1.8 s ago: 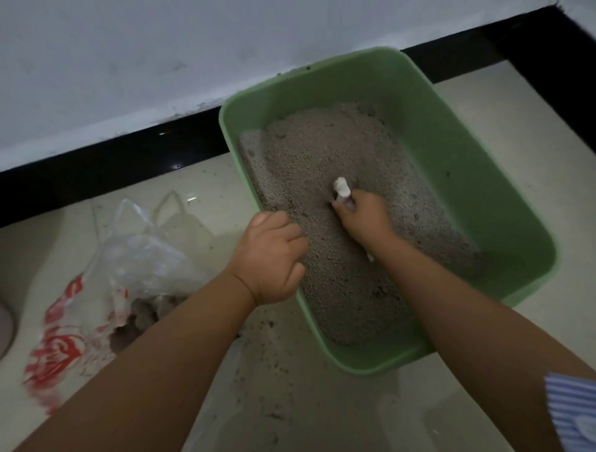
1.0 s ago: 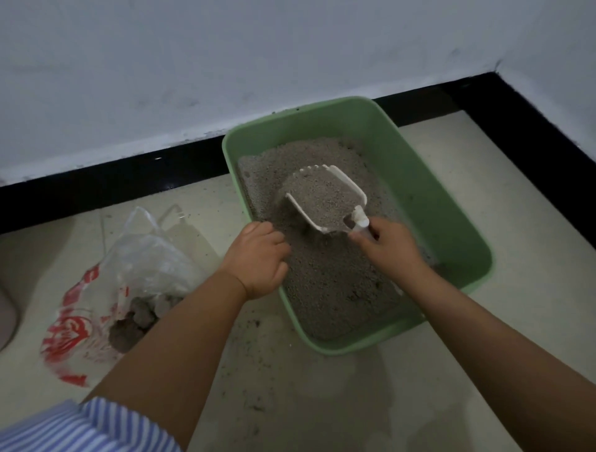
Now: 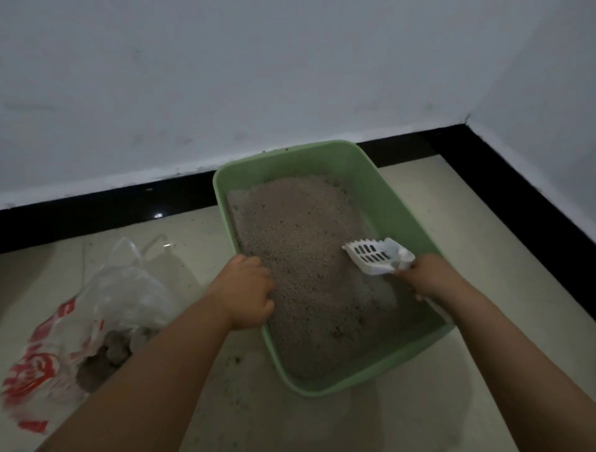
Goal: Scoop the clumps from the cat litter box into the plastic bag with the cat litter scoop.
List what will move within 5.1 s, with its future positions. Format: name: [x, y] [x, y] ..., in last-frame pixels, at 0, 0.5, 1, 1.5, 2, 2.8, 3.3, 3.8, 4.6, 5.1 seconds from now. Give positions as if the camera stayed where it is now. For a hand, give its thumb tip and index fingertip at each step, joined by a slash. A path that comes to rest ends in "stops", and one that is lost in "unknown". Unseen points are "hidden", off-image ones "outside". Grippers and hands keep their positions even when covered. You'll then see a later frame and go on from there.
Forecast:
white slotted litter scoop: [391, 261] [350, 221] [342, 211] [344, 202] [341, 198] [322, 239] [290, 217] [293, 218] [332, 211] [332, 186]
green cat litter box: [331, 266] [325, 260] [327, 253] [332, 252] [333, 253] [334, 259] [327, 259] [329, 257] [330, 255] [336, 244]
left hand: [277, 291]/[263, 293] [268, 259]/[266, 263] [262, 263]/[249, 275] [262, 262]/[248, 275] [262, 261]/[248, 275] [271, 249]/[268, 256] [263, 258]/[252, 271] [263, 257]/[253, 270] [261, 257]/[250, 271] [259, 262]/[249, 273]
right hand: [391, 260]/[392, 271] [352, 230]/[358, 224] [342, 215]/[345, 218] [346, 216]/[351, 214] [341, 215]/[342, 216] [332, 249]/[342, 262] [300, 210]/[298, 197] [291, 224]/[300, 233] [338, 226]/[348, 235] [344, 190]/[358, 196]

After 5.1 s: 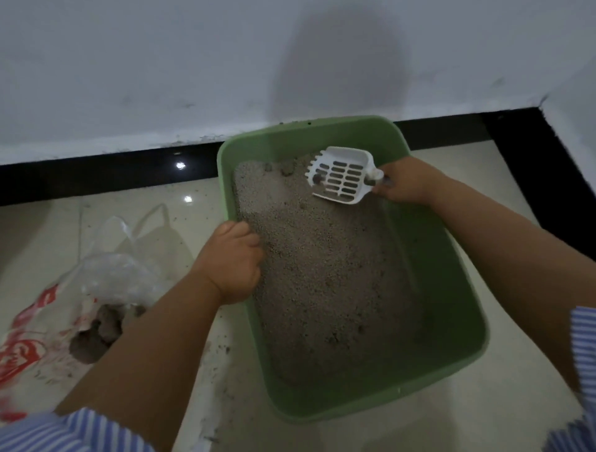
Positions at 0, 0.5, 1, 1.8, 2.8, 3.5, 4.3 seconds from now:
white slotted litter scoop: [356, 177] [308, 179] [298, 187] [347, 204] [340, 289] [86, 397] [28, 441]
clear plastic bag with red print: [88, 317] [88, 317] [88, 317] [88, 317] [88, 317] [110, 360] [82, 378]
green cat litter box: [346, 266] [355, 265] [354, 269] [345, 269] [338, 261] [357, 253] [357, 253]
left hand: [259, 262]/[248, 270] [259, 261]/[248, 271] [258, 259]/[248, 270] [253, 261]/[240, 272] [256, 275]/[248, 280] [45, 315]/[41, 295] [23, 314]/[20, 271]
right hand: [370, 184]/[384, 192] [326, 187]/[345, 188] [303, 198]/[303, 189] [351, 223]/[349, 199] [363, 288]/[367, 305] [197, 331]/[213, 345] [205, 379]/[208, 364]

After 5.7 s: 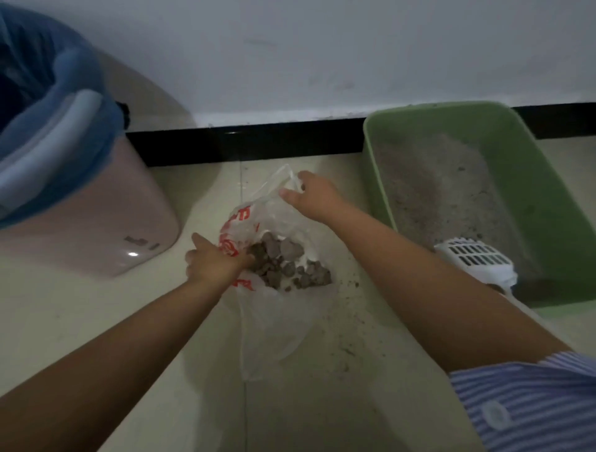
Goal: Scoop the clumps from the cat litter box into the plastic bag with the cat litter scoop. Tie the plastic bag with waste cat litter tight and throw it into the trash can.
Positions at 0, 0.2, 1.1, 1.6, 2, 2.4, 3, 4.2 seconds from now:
clear plastic bag with red print: [279, 266] [276, 279] [265, 220] [301, 198] [294, 207] [289, 219] [314, 187] [303, 269]
left hand: [252, 256]/[198, 237] [255, 289]/[256, 286] [206, 194]/[210, 200] [136, 112]/[149, 91] [190, 89]/[182, 71] [282, 207]/[256, 158] [223, 106]/[255, 120] [274, 200]/[278, 198]
right hand: [278, 186]/[296, 174] [250, 204]/[268, 199] [383, 86]/[358, 103] [404, 87]/[412, 108] [348, 111]/[363, 110] [295, 223]/[311, 181] [408, 136]/[373, 134] [360, 194]/[353, 210]

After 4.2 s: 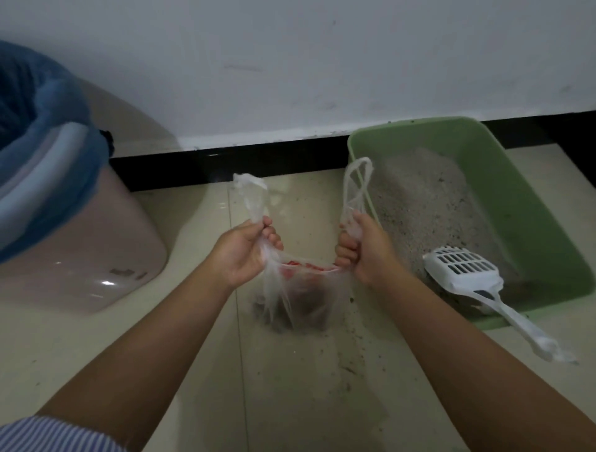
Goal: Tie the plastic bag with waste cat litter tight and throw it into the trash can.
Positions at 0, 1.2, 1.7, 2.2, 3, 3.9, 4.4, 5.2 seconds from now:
clear plastic bag with red print: [300, 291] [286, 277] [285, 276] [282, 269] [286, 291] [294, 307] [287, 297] [277, 290]
left hand: [266, 222]/[271, 221] [253, 222]/[258, 223] [267, 229]/[260, 228] [212, 194]/[232, 218] [247, 282]/[240, 254] [320, 288]/[302, 278] [298, 252]/[296, 279] [280, 284]/[274, 276]
right hand: [350, 212]/[345, 228] [292, 238]/[287, 241] [297, 225]/[285, 226] [332, 172]/[336, 186] [316, 283]/[321, 283] [347, 232]/[344, 238] [325, 257]/[333, 269] [305, 289]/[303, 282]

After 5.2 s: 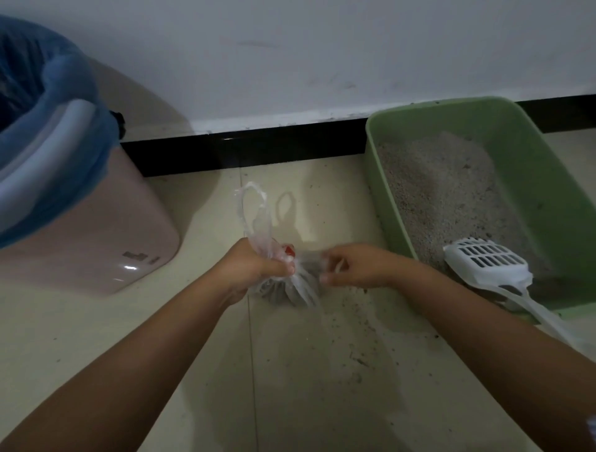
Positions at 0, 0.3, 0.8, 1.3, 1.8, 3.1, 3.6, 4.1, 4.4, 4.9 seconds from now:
clear plastic bag with red print: [287, 278] [289, 277] [297, 276] [300, 281] [304, 287] [294, 291] [301, 280] [216, 97] outside outside
left hand: [291, 272]/[284, 263] [286, 262]/[283, 253] [274, 250]/[285, 247] [287, 254]/[300, 249] [286, 272]/[287, 270] [272, 292]/[266, 294] [291, 276]/[290, 256] [182, 31]/[171, 54] outside outside
right hand: [316, 278]/[315, 271] [303, 267]/[292, 259] [314, 261]/[316, 269] [318, 277]/[325, 282] [303, 255]/[293, 251] [316, 287]/[315, 285] [321, 267]/[329, 275] [233, 51]/[243, 90] outside outside/[23, 152]

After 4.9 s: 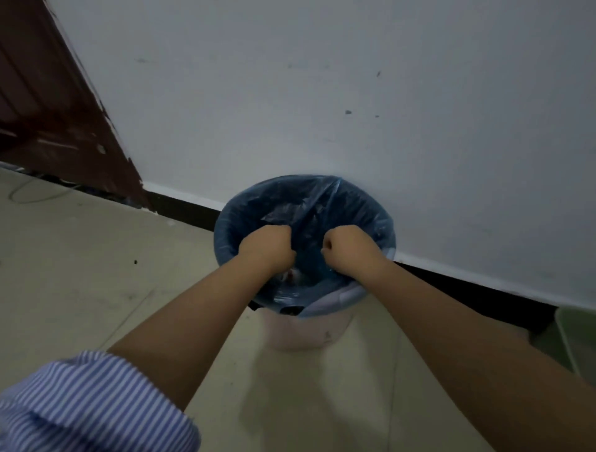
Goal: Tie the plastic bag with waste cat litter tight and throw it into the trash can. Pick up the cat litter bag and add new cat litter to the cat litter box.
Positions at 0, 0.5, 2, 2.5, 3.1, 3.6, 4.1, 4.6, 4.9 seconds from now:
left hand: [293, 247]/[285, 242] [310, 260]/[302, 253] unknown
right hand: [325, 245]/[326, 252] [355, 269]/[354, 263] unknown

